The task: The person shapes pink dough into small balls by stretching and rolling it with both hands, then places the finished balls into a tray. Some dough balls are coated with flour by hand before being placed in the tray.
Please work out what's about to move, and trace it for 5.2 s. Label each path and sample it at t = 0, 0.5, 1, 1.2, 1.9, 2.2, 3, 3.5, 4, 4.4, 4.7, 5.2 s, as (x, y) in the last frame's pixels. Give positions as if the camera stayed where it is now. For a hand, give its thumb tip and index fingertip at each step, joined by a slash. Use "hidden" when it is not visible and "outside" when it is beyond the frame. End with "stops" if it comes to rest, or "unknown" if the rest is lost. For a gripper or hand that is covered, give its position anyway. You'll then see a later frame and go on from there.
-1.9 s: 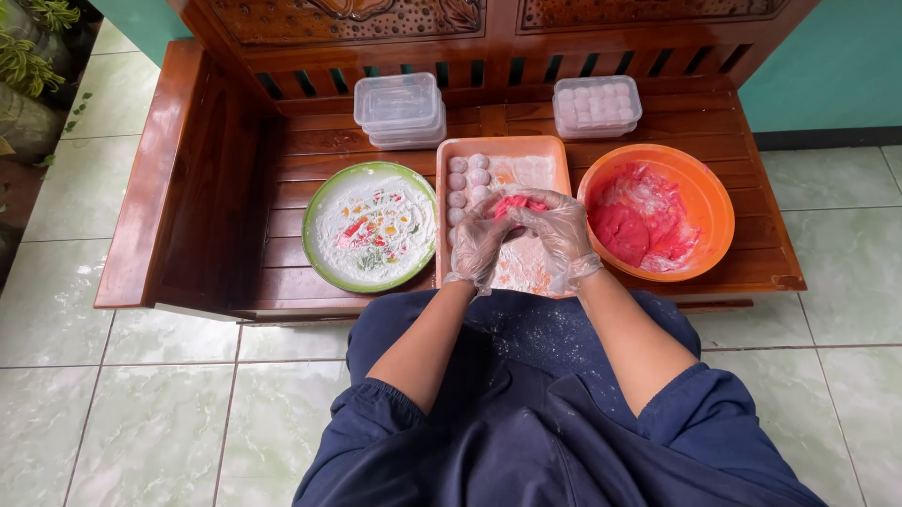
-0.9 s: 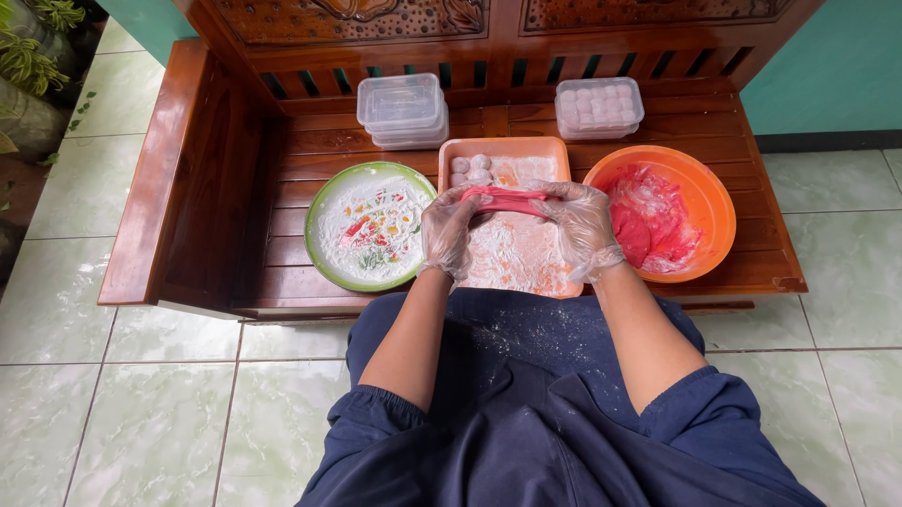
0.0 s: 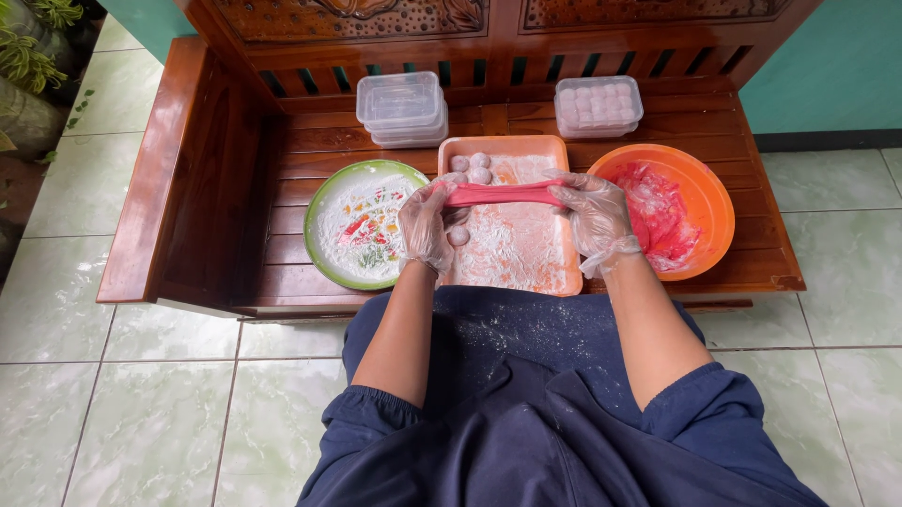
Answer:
left hand: (456, 182)/(452, 182) (508, 195)/(509, 199) (521, 191)/(517, 186) (521, 197)/(507, 185) (509, 194)/(504, 191) (483, 188)/(480, 183) (452, 183)/(455, 181) (458, 183)/(473, 190) (530, 209)/(513, 197) (526, 196)/(509, 183) (522, 205)/(514, 194) (493, 194)/(488, 189)
right hand: (551, 190)/(557, 175) (535, 192)/(546, 172) (507, 212)/(519, 169) (511, 204)/(530, 164) (517, 207)/(523, 186) (529, 204)/(534, 184) (560, 193)/(565, 173) (571, 173)/(573, 154) (526, 183)/(546, 143) (499, 221)/(518, 166) (501, 213)/(510, 188) (530, 210)/(534, 188)

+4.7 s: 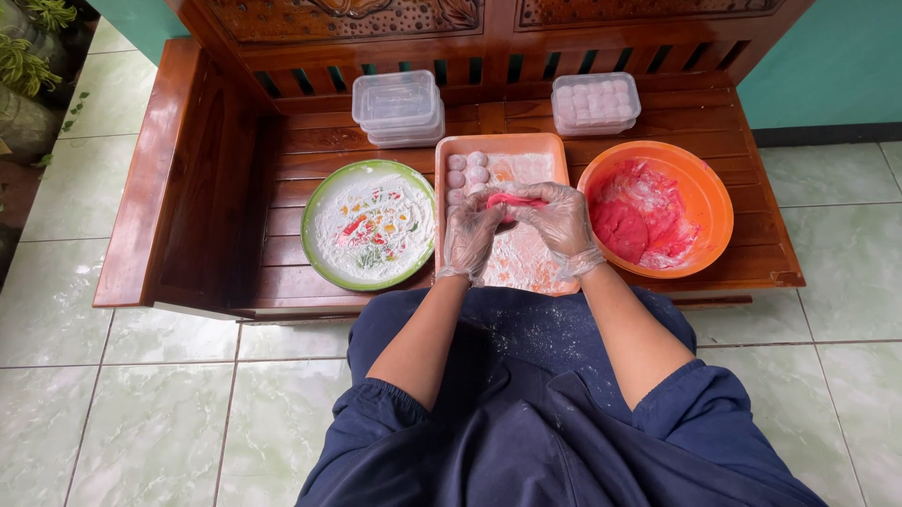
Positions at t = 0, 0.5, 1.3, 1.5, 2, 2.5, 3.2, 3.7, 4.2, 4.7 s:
piece of pink dough: (514, 203) (507, 200) (506, 195) (507, 194) (513, 183) (508, 197) stops
left hand: (519, 203)/(512, 193) (490, 193)/(485, 188) (460, 185)/(458, 182) (450, 189)/(451, 186) (442, 191)/(458, 191) (535, 213)/(506, 178) (515, 194)/(499, 179) (523, 201)/(503, 203) (487, 189)/(492, 201) (450, 180)/(457, 198)
right hand: (498, 212)/(507, 187) (528, 209)/(530, 186) (550, 198)/(550, 175) (554, 196)/(557, 174) (582, 160)/(579, 149) (538, 181)/(534, 161) (500, 218)/(513, 174) (511, 212)/(517, 187) (532, 207)/(534, 187) (547, 204)/(550, 183)

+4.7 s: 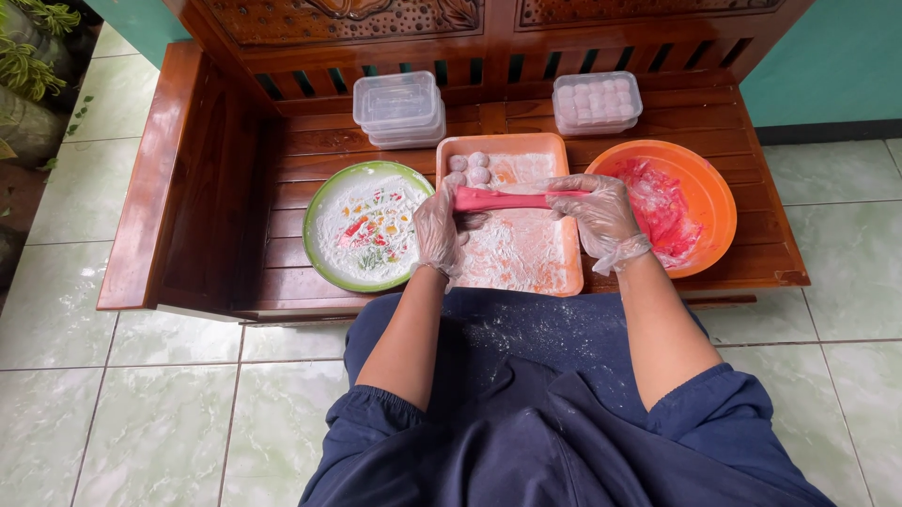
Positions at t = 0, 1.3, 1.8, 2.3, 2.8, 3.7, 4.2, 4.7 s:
piece of pink dough: (513, 200) (493, 192) (507, 202) (504, 200) (502, 197) (518, 185) (514, 178) (495, 193)
left hand: (450, 180)/(457, 198) (509, 195)/(504, 193) (531, 202)/(523, 193) (516, 199)/(506, 203) (483, 189)/(481, 193) (440, 175)/(459, 177) (476, 178)/(488, 188) (497, 193)/(496, 197)
right hand: (546, 204)/(549, 182) (525, 189)/(527, 166) (503, 216)/(505, 192) (527, 215)/(529, 195) (544, 206)/(547, 188) (586, 165)/(587, 159) (565, 163)/(545, 149) (534, 193)/(533, 165)

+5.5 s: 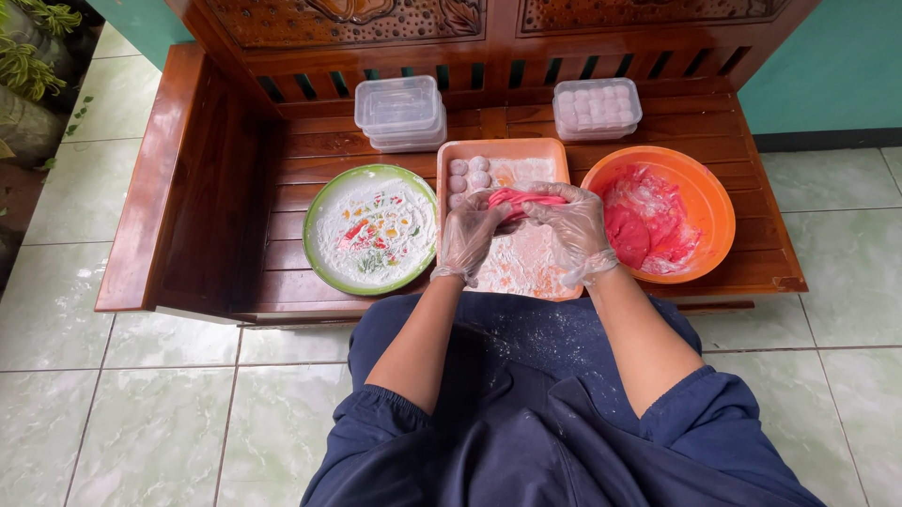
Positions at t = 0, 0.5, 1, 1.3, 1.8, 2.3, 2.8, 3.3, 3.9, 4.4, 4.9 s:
piece of pink dough: (519, 200) (520, 195) (519, 189) (520, 186) (507, 178) (498, 190) (513, 200) (504, 196) (505, 192) (501, 190) (518, 171)
left hand: (527, 206)/(515, 190) (486, 193)/(480, 191) (462, 186)/(461, 190) (449, 188)/(452, 192) (472, 180)/(483, 175) (522, 198)/(508, 194) (515, 193)/(503, 179) (504, 188)/(495, 184) (460, 176)/(463, 181) (433, 182)/(446, 187) (438, 178)/(454, 166)
right hand: (519, 210)/(532, 189) (544, 196)/(554, 179) (564, 181)/(572, 169) (592, 159)/(579, 161) (579, 164)/(549, 159) (538, 179)/(539, 164) (496, 220)/(508, 182) (521, 202)/(525, 186) (546, 192)/(548, 176) (552, 192)/(558, 175) (592, 147)/(579, 157)

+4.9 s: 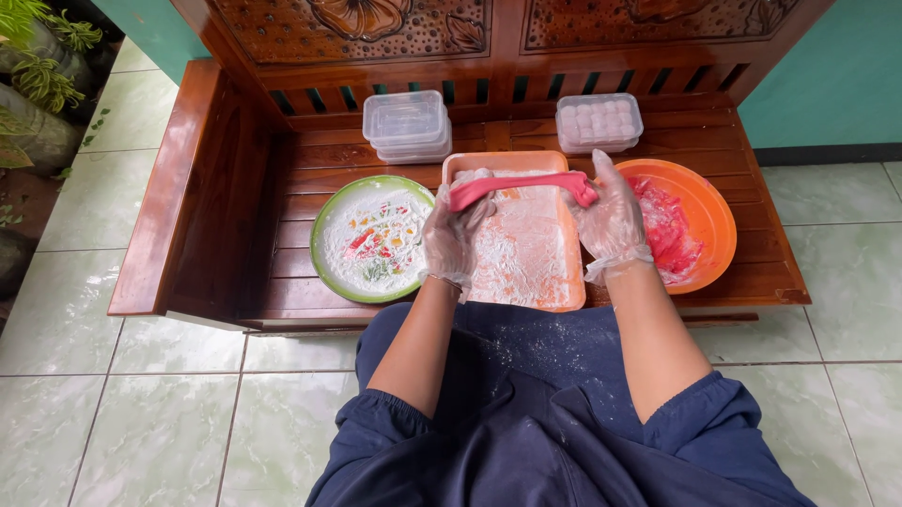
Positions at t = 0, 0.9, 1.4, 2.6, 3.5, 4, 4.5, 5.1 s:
piece of pink dough: (521, 182) (504, 199) (518, 207) (522, 200) (525, 189) (504, 201) (517, 210) (517, 201)
left hand: (443, 188)/(459, 177) (518, 208)/(493, 181) (522, 212)/(503, 181) (466, 189)/(471, 195) (482, 211)/(497, 197) (517, 205)/(503, 190) (521, 207)/(510, 201) (493, 197)/(493, 200)
right hand: (594, 160)/(581, 169) (557, 189)/(548, 163) (510, 222)/(529, 177) (555, 192)/(564, 174) (598, 173)/(560, 164) (533, 206)/(542, 172) (499, 225)/(515, 189) (532, 202)/(540, 188)

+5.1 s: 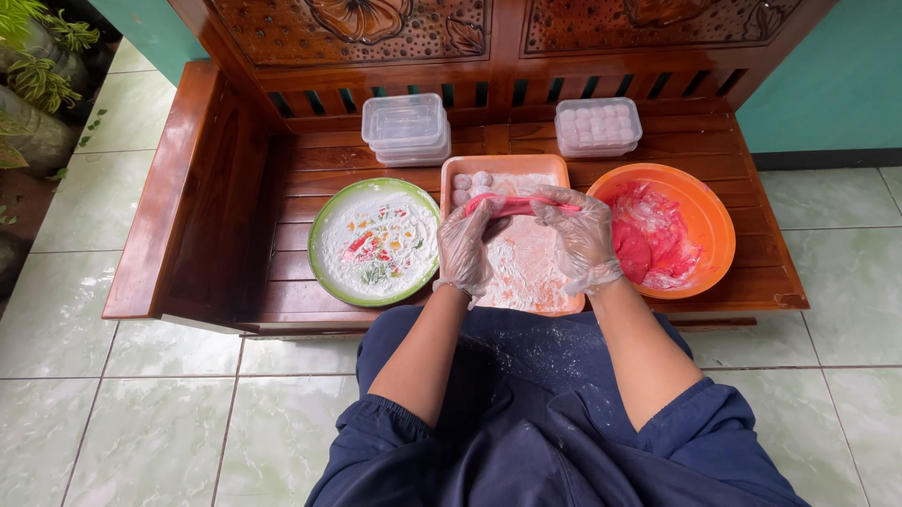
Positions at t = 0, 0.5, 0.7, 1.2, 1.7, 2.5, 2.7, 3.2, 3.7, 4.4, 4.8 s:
piece of pink dough: (516, 206) (521, 205) (519, 204) (526, 191) (518, 199) (522, 212) (520, 211) (515, 206) (516, 202) (532, 195) (518, 200)
left hand: (492, 201)/(492, 205) (467, 192)/(473, 193) (459, 190)/(471, 185) (449, 194)/(465, 181) (512, 218)/(495, 192) (526, 216)/(513, 191) (536, 212)/(528, 201) (493, 199)/(491, 203) (471, 189)/(475, 192) (466, 190)/(479, 193) (523, 213)/(513, 197)
right hand: (531, 207)/(539, 192) (550, 201)/(556, 188) (557, 197)/(561, 186) (612, 173)/(577, 181) (560, 195)/(527, 186) (503, 220)/(523, 185) (508, 214)/(522, 191) (532, 206)/(540, 191) (555, 196)/(561, 185) (600, 175)/(583, 176) (566, 182)/(533, 176)

